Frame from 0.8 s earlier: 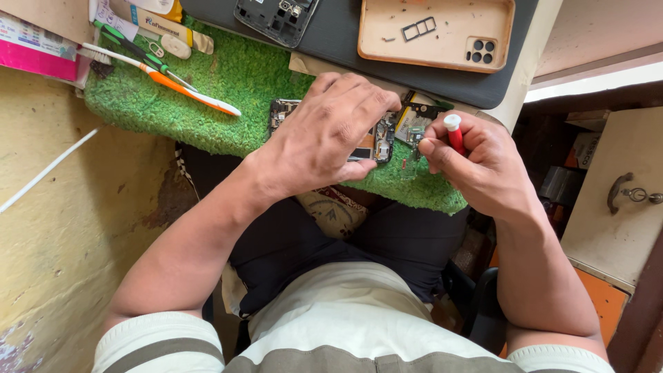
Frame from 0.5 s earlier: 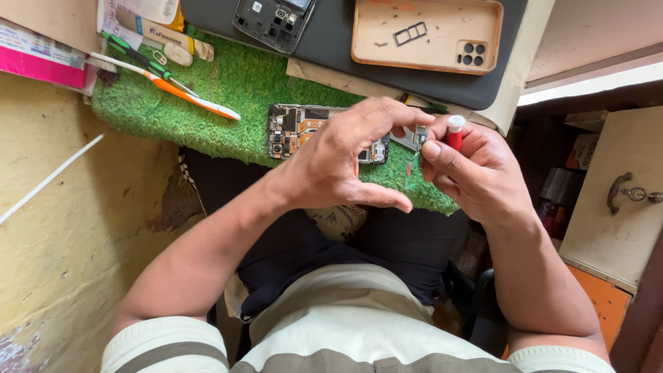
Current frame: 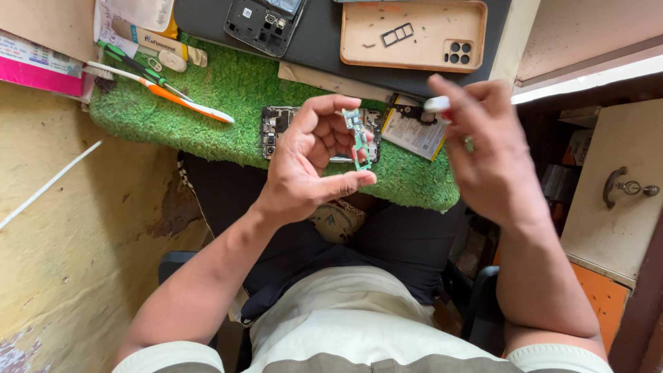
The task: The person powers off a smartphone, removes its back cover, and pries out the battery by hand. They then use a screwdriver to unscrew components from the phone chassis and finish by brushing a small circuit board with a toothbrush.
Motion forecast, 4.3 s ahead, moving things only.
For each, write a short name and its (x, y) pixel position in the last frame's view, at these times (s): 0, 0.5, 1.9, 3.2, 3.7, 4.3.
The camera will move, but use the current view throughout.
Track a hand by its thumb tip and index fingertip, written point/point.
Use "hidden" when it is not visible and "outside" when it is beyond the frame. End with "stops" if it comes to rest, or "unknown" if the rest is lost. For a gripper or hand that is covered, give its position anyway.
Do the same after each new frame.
small green circuit board: (357, 137) (376, 167) (361, 149) (366, 162) stops
red screwdriver with white cap: (441, 108) (357, 98) (364, 101) stops
orange and white toothbrush: (161, 91) (161, 91) (446, 141) (401, 179) (422, 157) (425, 162)
left hand: (370, 184)/(356, 103) (383, 216)/(380, 144) (357, 166)/(368, 126) (362, 182)/(378, 149) (359, 183)/(375, 148) (364, 187)/(380, 152)
right hand: (456, 123)/(438, 88) (389, 122)/(373, 101) (456, 154)/(450, 139) (448, 180)/(413, 169) (448, 171)/(424, 158) (442, 176)/(422, 166)

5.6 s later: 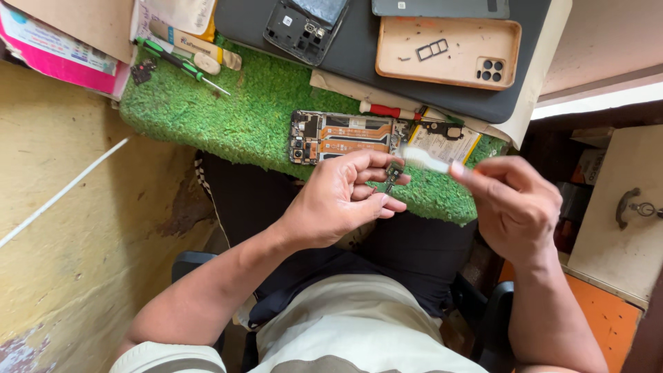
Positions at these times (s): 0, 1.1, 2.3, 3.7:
small green circuit board: (393, 176) (399, 179) (416, 192) (392, 168)
orange and white toothbrush: (448, 168) (459, 152) (493, 238) (455, 174)
left hand: (383, 196)/(400, 163) (384, 203)/(405, 169) (404, 211)/(411, 181) (387, 183)/(393, 154)
right hand: (472, 181)/(449, 170) (468, 166)/(466, 152) (435, 205)/(449, 202) (465, 178)/(458, 158)

